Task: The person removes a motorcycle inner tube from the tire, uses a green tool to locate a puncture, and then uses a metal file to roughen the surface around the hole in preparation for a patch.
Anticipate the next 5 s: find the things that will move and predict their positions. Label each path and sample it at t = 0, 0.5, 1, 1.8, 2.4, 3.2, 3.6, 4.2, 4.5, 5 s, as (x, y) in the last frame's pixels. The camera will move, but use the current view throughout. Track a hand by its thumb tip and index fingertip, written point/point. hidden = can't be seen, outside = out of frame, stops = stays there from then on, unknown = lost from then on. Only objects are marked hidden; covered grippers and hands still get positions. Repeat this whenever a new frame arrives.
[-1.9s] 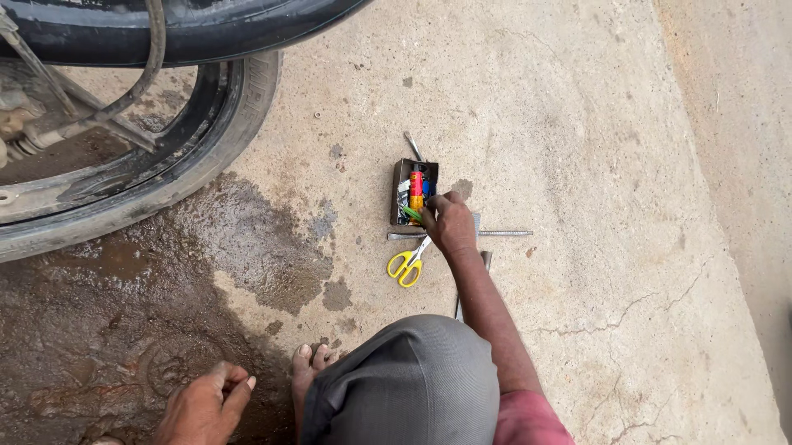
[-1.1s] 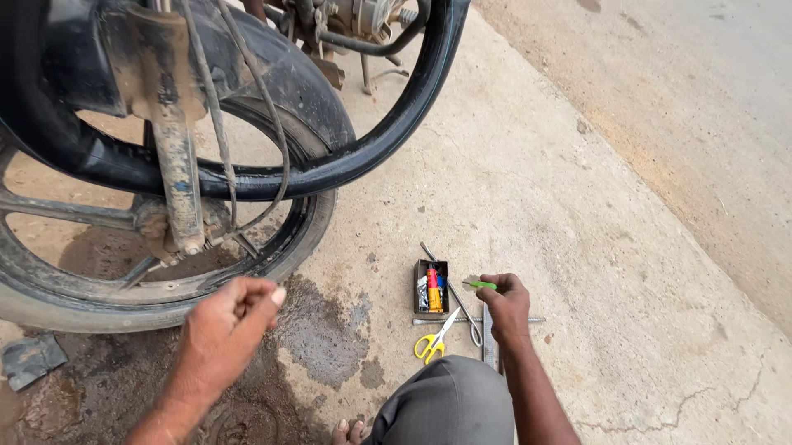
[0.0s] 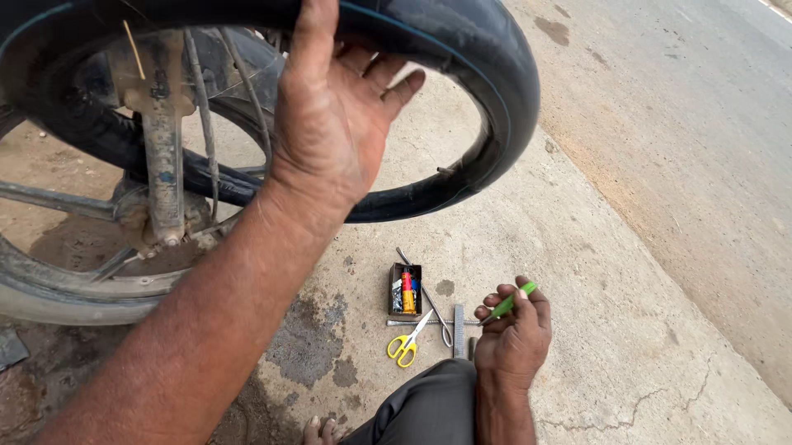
black rubber inner tube: (458, 43) (70, 335) outside outside outside (186, 330) (207, 341) (199, 352) (197, 349) (199, 366)
green-handled valve tool: (507, 303) (439, 312) outside (167, 368) (183, 397) (227, 313) (215, 331) (215, 329) (213, 326) (223, 295)
left hand: (315, 5)/(378, 6) outside outside outside outside (148, 409)/(212, 347) (191, 385)/(230, 357) (123, 439)/(209, 366) (165, 421)/(209, 381) (151, 439)/(187, 368)
right hand: (518, 294)/(518, 280) (436, 326)/(434, 300) outside (128, 408)/(171, 395) (158, 424)/(181, 420) (194, 336)/(202, 340) (185, 356)/(194, 356) (188, 340)/(197, 333) (190, 342)/(191, 335) (223, 283)/(220, 280)

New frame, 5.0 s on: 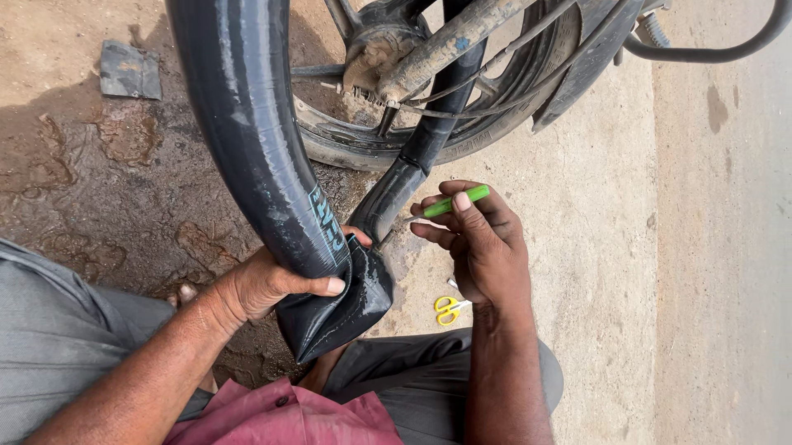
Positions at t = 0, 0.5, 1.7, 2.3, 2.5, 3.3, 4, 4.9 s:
black rubber inner tube: (287, 210) (286, 215) (283, 224) (266, 230) (246, 233) (240, 217) (231, 224) (227, 210)
green-handled valve tool: (445, 205) (439, 212) (422, 251) (409, 241) (396, 248) (343, 268) (323, 278) (330, 273)
left hand: (340, 294)/(365, 241) (343, 305)/(368, 251) (344, 330)/(361, 287) (327, 343)/(343, 300) (308, 348)/(320, 297) (253, 364)/(258, 330) (248, 354)/(247, 316) (249, 345)/(249, 306)
right hand: (461, 197)/(445, 188) (457, 198)/(438, 193) (421, 240)/(423, 238) (399, 235)/(391, 208) (385, 248)/(385, 241) (330, 279)/(337, 272) (326, 274)/(349, 282) (330, 269)/(344, 268)

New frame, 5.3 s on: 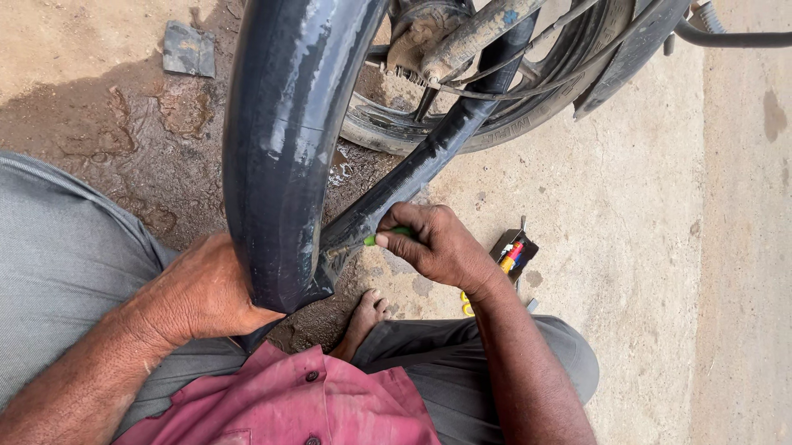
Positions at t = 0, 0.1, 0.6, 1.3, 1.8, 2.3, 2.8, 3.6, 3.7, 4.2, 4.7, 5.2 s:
black rubber inner tube: (278, 167) (277, 165) (275, 168) (275, 179) (276, 181) (277, 183) (286, 186) (302, 184) (302, 185) (305, 183) (300, 181) (265, 166)
left hand: (300, 301)/(297, 262) (299, 301)/(296, 264) (299, 303)/(296, 264) (300, 308)/(297, 266) (298, 302)/(294, 269) (300, 306)/(293, 274) (300, 307)/(297, 280) (301, 308)/(300, 283) (300, 306)/(300, 283) (304, 304)/(300, 285) (312, 313)/(301, 280) (297, 297)/(299, 266)
right hand: (373, 237)/(383, 236) (370, 242)/(375, 227) (376, 236)/(384, 236) (376, 243)/(381, 226) (377, 235)/(388, 236) (370, 242)/(374, 232) (376, 238)/(383, 232) (379, 237)/(364, 226) (375, 243)/(363, 238) (372, 244)/(352, 242) (363, 220)/(367, 212) (372, 212)/(371, 215)

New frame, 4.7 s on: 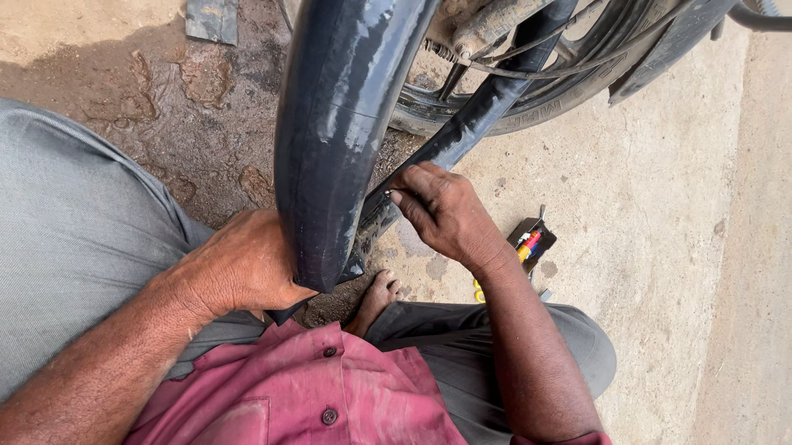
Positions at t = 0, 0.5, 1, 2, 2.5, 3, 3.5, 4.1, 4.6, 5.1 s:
black rubber inner tube: (328, 155) (296, 136) (285, 131) (323, 114) (359, 123) (402, 126) (443, 87) (439, 100) (439, 92) (444, 89)
green-handled valve tool: hidden hidden hidden hidden hidden (448, 193) (454, 210) (459, 198) (458, 199) (463, 194)
small metal valve core: (389, 193) (395, 183) (393, 190) (488, 151) (423, 80) (449, 125) (477, 129) (482, 135) (480, 136) (493, 133)
left hand: (336, 288)/(325, 255) (322, 271)/(325, 241) (323, 258)/(327, 226) (327, 274)/(326, 235) (326, 347)/(348, 317) (422, 233)/(438, 161) (463, 101)/(455, 75) (455, 88)/(444, 71) (456, 113)/(441, 93) (463, 193)/(415, 36)
right hand: (390, 197)/(395, 190) (400, 190)/(397, 193) (397, 197)/(394, 198) (489, 163)/(484, 152) (420, 96)/(411, 65) (457, 135)/(439, 130) (479, 139)/(468, 137) (483, 148)/(473, 141) (486, 144)/(474, 144) (493, 142)/(481, 144)

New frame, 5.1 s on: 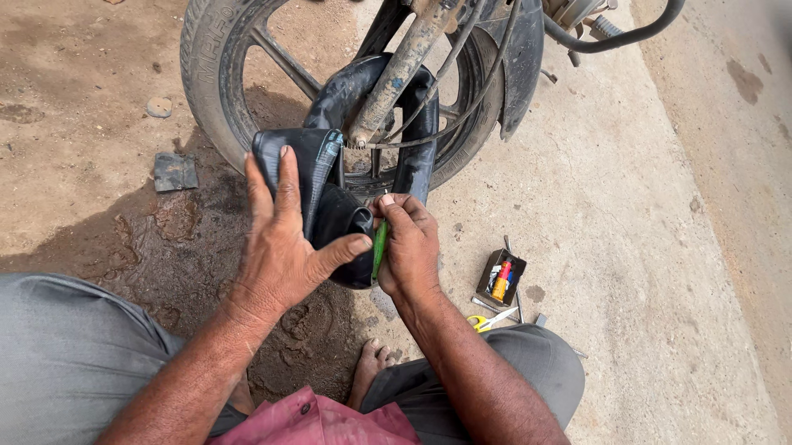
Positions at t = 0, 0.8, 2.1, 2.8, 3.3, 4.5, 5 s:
black rubber inner tube: (324, 173) (316, 178) (347, 177) (347, 177) (348, 172) (351, 179) (322, 168)
green-handled valve tool: (379, 247) (396, 242) (391, 243) (388, 254) (405, 254) (395, 267) (388, 274)
small metal valve core: (385, 192) (401, 187) hidden hidden hidden (386, 209) (369, 220)
left hand: (363, 246)/(280, 145) (305, 211)/(267, 148) (346, 223)/(319, 169) (354, 213)/(319, 165) (350, 205)/(317, 166) (347, 210)/(323, 175) (310, 222)/(292, 157)
right hand: (387, 199)/(379, 203) (403, 192)/(394, 195) (395, 199)/(389, 198) (392, 203)/(385, 197) (396, 207)/(393, 214) (389, 213)/(387, 222) (372, 222)/(371, 228)

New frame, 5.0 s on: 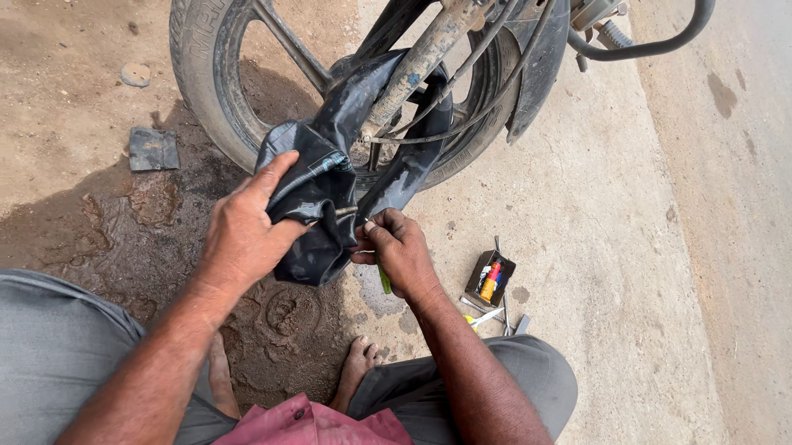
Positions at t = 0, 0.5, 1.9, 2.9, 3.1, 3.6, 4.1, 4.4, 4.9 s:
black rubber inner tube: (324, 167) (299, 168) (322, 192) (333, 197) (336, 197) (329, 192) (326, 186) stops
green-handled valve tool: (385, 279) hidden hidden (405, 253) (409, 253) (394, 246) (389, 248) (385, 246) (399, 241)
left hand: (308, 224)/(293, 152) (264, 241)/(253, 159) (283, 275)/(316, 195) (285, 289)/(332, 207) (282, 288)/(326, 205) (277, 285)/(311, 196) (280, 280)/(308, 193) stops
right hand: (371, 224)/(369, 230) (357, 240)/(357, 231) (372, 275)/(359, 253) (395, 269)/(400, 253) (406, 269)/(405, 253) (411, 225)/(408, 223) (405, 234)/(399, 243) (402, 229)/(399, 244) (406, 246)/(401, 237)

